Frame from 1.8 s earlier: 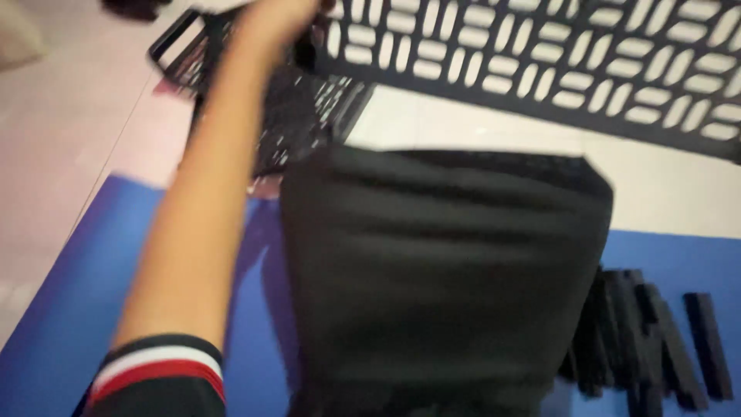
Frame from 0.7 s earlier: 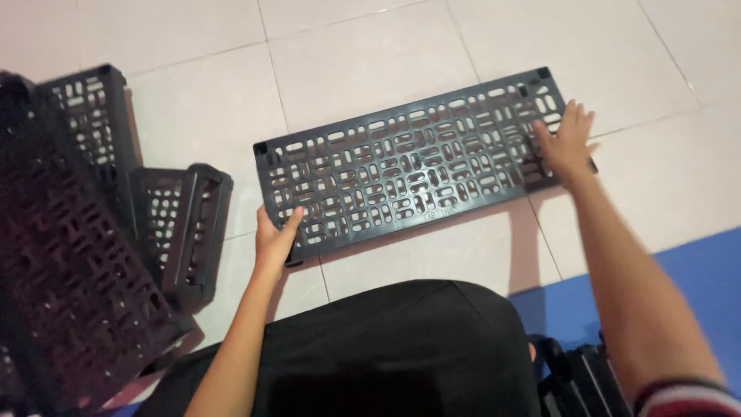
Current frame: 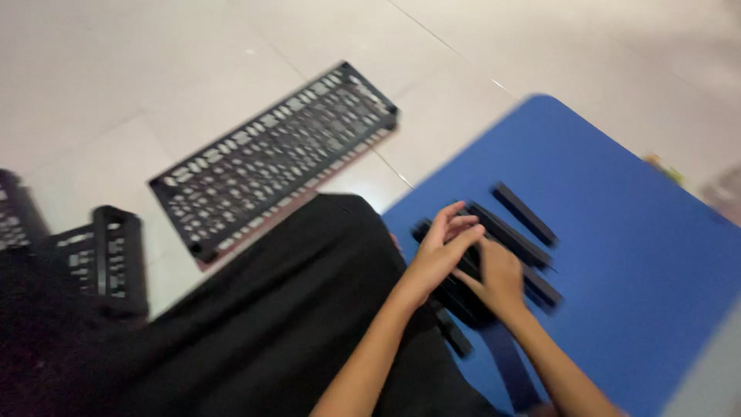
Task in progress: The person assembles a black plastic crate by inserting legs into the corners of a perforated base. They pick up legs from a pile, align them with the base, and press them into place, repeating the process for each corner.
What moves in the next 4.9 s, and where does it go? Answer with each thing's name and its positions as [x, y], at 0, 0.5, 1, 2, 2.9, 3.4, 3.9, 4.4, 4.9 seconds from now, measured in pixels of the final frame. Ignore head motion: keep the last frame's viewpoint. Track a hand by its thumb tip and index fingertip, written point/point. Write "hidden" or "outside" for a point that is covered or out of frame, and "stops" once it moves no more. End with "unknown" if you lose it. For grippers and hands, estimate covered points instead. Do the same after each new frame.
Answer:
black square plastic leg: [512, 237] [512, 237] [512, 237] [512, 237] [537, 258] [484, 188] [317, 85] [373, 88] [241, 122]
black square plastic leg: hidden hidden hidden [455, 190] [459, 194] [271, 120] [160, 189] [178, 200] [193, 194]
black square plastic leg: hidden hidden hidden [540, 253] [477, 207] [308, 140] [172, 199] [190, 201] [178, 187]
black square plastic leg: [524, 214] [524, 214] [524, 214] [524, 214] [524, 214] [465, 176] [320, 95] [372, 90] [243, 146]
left hand: [467, 230]/[455, 205] [476, 258]/[458, 243] [531, 291]/[505, 261] [487, 210]/[481, 198] [499, 222]/[488, 221] [296, 114]/[307, 123] [173, 184]/[148, 180] [176, 189]/[171, 186] [171, 187]/[171, 186]
right hand: [458, 274]/[478, 237] [465, 268]/[490, 242] [465, 247]/[481, 237] [555, 219]/[537, 212] [531, 280]/[543, 261] [468, 203]/[481, 189] [324, 120]/[340, 112] [355, 104]/[367, 105] [227, 141]/[246, 131]

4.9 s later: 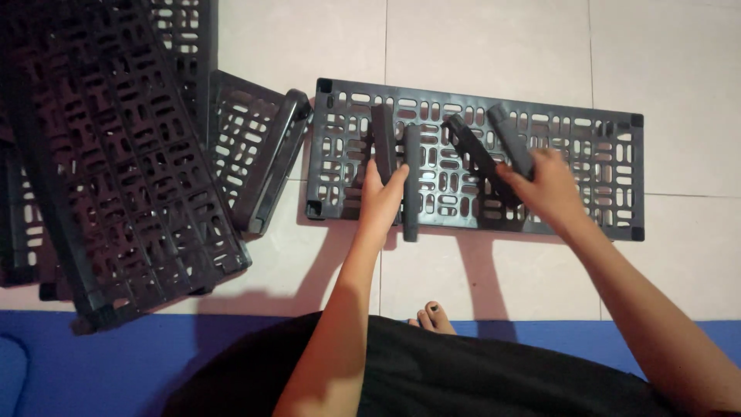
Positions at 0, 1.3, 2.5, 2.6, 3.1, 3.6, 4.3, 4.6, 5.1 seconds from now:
black perforated base panel: [475, 160] [475, 160] [475, 160] [475, 160] [475, 160] [475, 160] [475, 160] [475, 160] [521, 181]
black square plastic leg: [513, 144] [326, 212] [315, 204] [315, 204] [315, 204] [333, 175] [365, 180] [365, 172] [364, 189]
black square plastic leg: [411, 183] [433, 199] [433, 199] [433, 199] [492, 147] [446, 161] [384, 188] [386, 189] [476, 110]
black square plastic leg: [383, 145] hidden [428, 219] [428, 219] [428, 219] [428, 219] [428, 219] [428, 219] hidden
black square plastic leg: [477, 156] [607, 248] stops
left hand: [405, 166]/[395, 155] [432, 205]/[416, 176] [413, 201]/[398, 173] [415, 211]/[401, 177] [464, 220]/[467, 188] [375, 197]/[303, 151] [377, 188]/[358, 173] [366, 198]/[349, 162] [380, 196]/[366, 158]
right hand: [499, 165]/[522, 168] [326, 226]/[319, 200] [401, 176]/[406, 163] [430, 210]/[446, 204] [493, 189]/[506, 189] [479, 252]/[498, 229] [420, 247]/[443, 241] [431, 242]/[461, 240] [458, 238]/[465, 236]

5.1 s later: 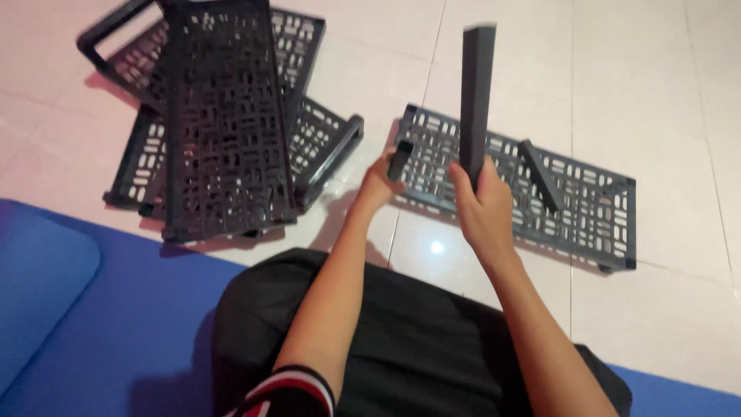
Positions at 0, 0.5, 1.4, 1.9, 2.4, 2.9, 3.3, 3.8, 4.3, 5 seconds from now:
black perforated base panel: [513, 188] [533, 217] [533, 217] [533, 217] [533, 217] [533, 217] [529, 214] [535, 165] [530, 165] [499, 169]
black square plastic leg: [398, 162] [413, 252] stops
black square plastic leg: [475, 104] [434, 132] [397, 136] [407, 136] [406, 140] [403, 143] [491, 15] stops
black square plastic leg: hidden hidden [476, 205] [471, 183] [460, 94] [427, 143] [679, 38] [731, 72] [656, 131] [614, 121]
left hand: [407, 178]/[400, 153] [433, 113]/[441, 130] [414, 142]/[398, 130] [419, 148]/[403, 134] [409, 150]/[402, 135] [409, 152]/[400, 139] [404, 211]/[386, 218] [336, 150]/[335, 149] [426, 182]/[415, 195] [417, 173]/[404, 176]
right hand: [457, 170]/[463, 180] [440, 179]/[443, 182] [463, 251]/[486, 250] [477, 216]/[485, 217] [457, 152]/[465, 155] [439, 163]/[456, 171] [612, 100]/[605, 125] [690, 110]/[662, 116] [601, 136]/[603, 136] [570, 128]/[582, 123]

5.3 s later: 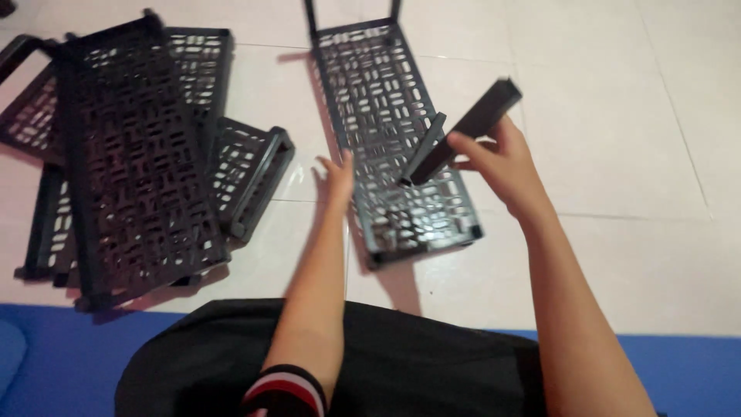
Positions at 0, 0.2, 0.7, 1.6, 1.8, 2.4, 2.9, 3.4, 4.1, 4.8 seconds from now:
black perforated base panel: [391, 139] [363, 119] stops
black square plastic leg: [463, 133] [392, 167] [337, 194] [310, 217] [323, 196] [329, 177] [336, 184] [305, 179] [292, 184] hidden
black square plastic leg: [423, 148] [423, 148] [423, 148] [386, 141] [395, 120] [426, 104] [460, 105] [441, 191] [409, 195] [426, 182]
left hand: [349, 153]/[323, 151] [315, 139]/[303, 134] [305, 146]/[317, 132] [351, 224]/[359, 197] [348, 221]/[354, 192] [354, 197]/[355, 173] [356, 202]/[352, 185] [326, 196]/[320, 171] [322, 204]/[314, 167] [409, 201]/[397, 150]
right hand: [454, 137]/[461, 120] [394, 174]/[398, 156] [348, 202]/[355, 188] [389, 173]/[385, 150] [380, 148]/[390, 135] [410, 175]/[416, 162] [418, 183]/[428, 170] [453, 192]/[468, 187] [424, 185]/[430, 188] [599, 226]/[588, 213]

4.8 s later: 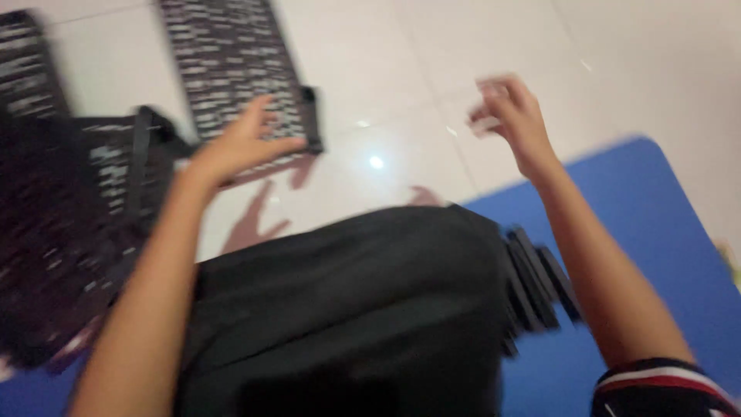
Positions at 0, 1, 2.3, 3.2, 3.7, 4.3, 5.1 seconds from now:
black perforated base panel: [237, 75] [237, 75] [266, 83] [340, 168] stops
black perforated shelf panel: [46, 237] [46, 237] [46, 237] [46, 237] outside outside outside
black square plastic leg: [310, 118] [311, 142] [318, 176] [207, 209] stops
black square plastic leg: hidden [375, 132] [459, 174] hidden hidden hidden hidden
left hand: [297, 145]/[267, 93] [334, 140]/[326, 141] [343, 184]/[330, 181] [228, 205]/[200, 176] [115, 345]/[81, 328] [110, 349]/[100, 331] outside
right hand: [490, 107]/[480, 98] [407, 176]/[412, 148] [447, 213]/[455, 208] unknown

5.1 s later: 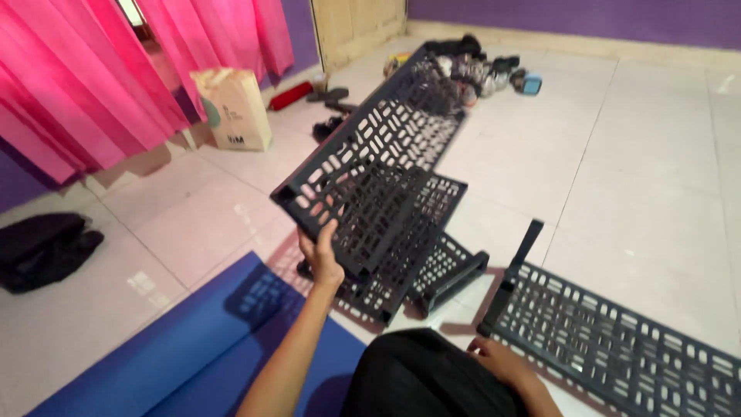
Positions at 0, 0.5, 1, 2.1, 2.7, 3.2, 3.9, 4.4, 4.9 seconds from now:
black perforated base panel: [625, 347] [625, 347] [625, 347] [625, 347] [625, 347] [625, 347] [625, 347] [636, 341] [629, 319]
black perforated shelf panel: [376, 156] [670, 189] [735, 288] [682, 302] [677, 302] [677, 305] [678, 303] [682, 297] [692, 292]
left hand: [333, 222]/[319, 206] [451, 201]/[472, 193] [476, 228]/[484, 227] [510, 256]/[505, 252] [504, 259]/[504, 252] [505, 261]/[502, 256] [503, 267]/[499, 260] [496, 244]/[493, 238] [498, 242]/[488, 253]
right hand: [469, 351]/[471, 352] [717, 290]/[676, 260] [720, 336]/[728, 314] [681, 338]/[697, 319] [675, 341]/[680, 331] [676, 343]/[678, 333] [681, 343]/[682, 332] [657, 319]/[645, 316] outside

